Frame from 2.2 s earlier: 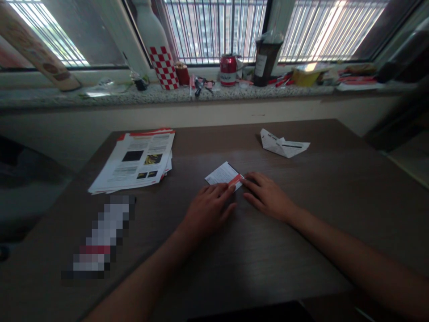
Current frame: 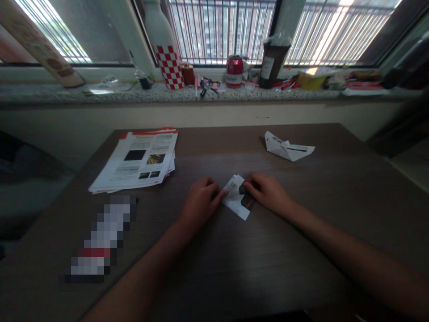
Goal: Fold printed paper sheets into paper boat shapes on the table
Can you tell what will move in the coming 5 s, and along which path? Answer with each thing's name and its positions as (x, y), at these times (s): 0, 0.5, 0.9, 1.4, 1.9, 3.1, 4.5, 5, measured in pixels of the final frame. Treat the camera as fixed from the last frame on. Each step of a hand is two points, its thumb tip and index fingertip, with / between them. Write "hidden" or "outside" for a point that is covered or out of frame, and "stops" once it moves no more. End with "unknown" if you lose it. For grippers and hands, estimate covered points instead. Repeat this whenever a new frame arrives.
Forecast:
folded printed paper square: (238, 197) (237, 196) (239, 199) (240, 203) stops
left hand: (225, 191)/(220, 197) (224, 189)/(218, 195) (227, 191)/(226, 191) (227, 193)/(227, 190) (235, 195)/(235, 191) (232, 190)/(230, 189) (236, 209)/(241, 197) (237, 216)/(242, 197)
right hand: (245, 184)/(248, 189) (241, 182)/(245, 182) (242, 187)/(248, 187) (240, 189)/(240, 181) (244, 191)/(249, 183) (255, 186)/(256, 189) (250, 188)/(253, 189) (249, 188)/(251, 186)

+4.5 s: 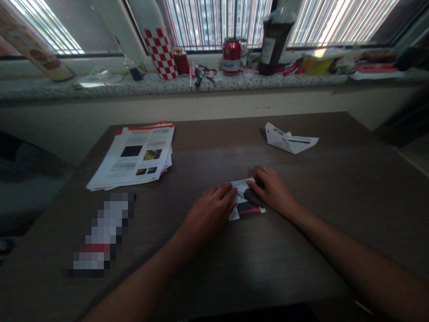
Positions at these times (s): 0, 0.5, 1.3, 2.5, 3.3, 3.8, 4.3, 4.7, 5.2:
left hand: (235, 204)/(240, 192) (236, 211)/(240, 192) (238, 208)/(239, 190) (238, 209)/(243, 192) (235, 203)/(241, 194) (230, 194)/(232, 191) (225, 186)/(229, 185) (227, 188)/(230, 186) (228, 190)/(231, 187)
right hand: (249, 182)/(252, 183) (248, 183)/(250, 181) (246, 191)/(240, 178) (267, 233)/(258, 201) (265, 200)/(259, 191) (253, 190)/(249, 185) (254, 184)/(250, 180) (255, 182)/(255, 186) (254, 182)/(255, 186)

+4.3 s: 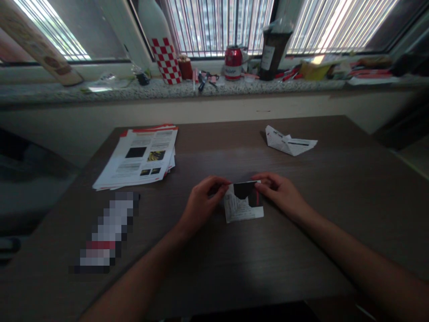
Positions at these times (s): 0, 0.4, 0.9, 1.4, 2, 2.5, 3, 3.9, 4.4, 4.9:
folded printed paper square: (243, 201) (245, 202) (246, 203) (239, 199) (237, 202) (237, 202) (236, 201) (236, 202) (236, 201) (233, 199)
left hand: (227, 186)/(230, 185) (229, 188)/(232, 186) (229, 190)/(233, 187) (222, 187)/(226, 185) (222, 187)/(227, 189) (221, 198)/(233, 191) (237, 221)/(239, 197) (226, 239)/(232, 210) (225, 232)/(232, 210) (221, 217)/(227, 203)
right hand: (255, 185)/(251, 181) (256, 182)/(256, 186) (255, 182)/(256, 187) (253, 190)/(248, 178) (248, 203)/(238, 189) (247, 203)/(236, 188) (246, 212)/(235, 190) (246, 208)/(235, 189) (246, 205)/(237, 184) (248, 201)/(239, 185)

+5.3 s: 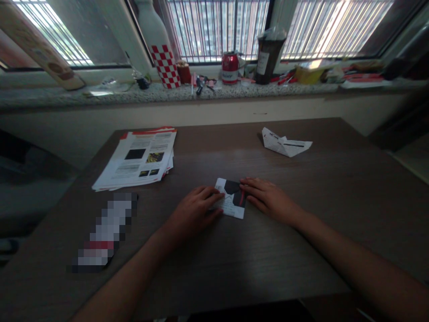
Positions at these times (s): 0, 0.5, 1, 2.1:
left hand: (219, 210)/(226, 197) (216, 210)/(222, 202) (216, 212)/(222, 202) (215, 195)/(215, 196)
right hand: (248, 198)/(238, 189) (250, 201)/(240, 190) (251, 192)/(243, 191) (249, 190)/(245, 189)

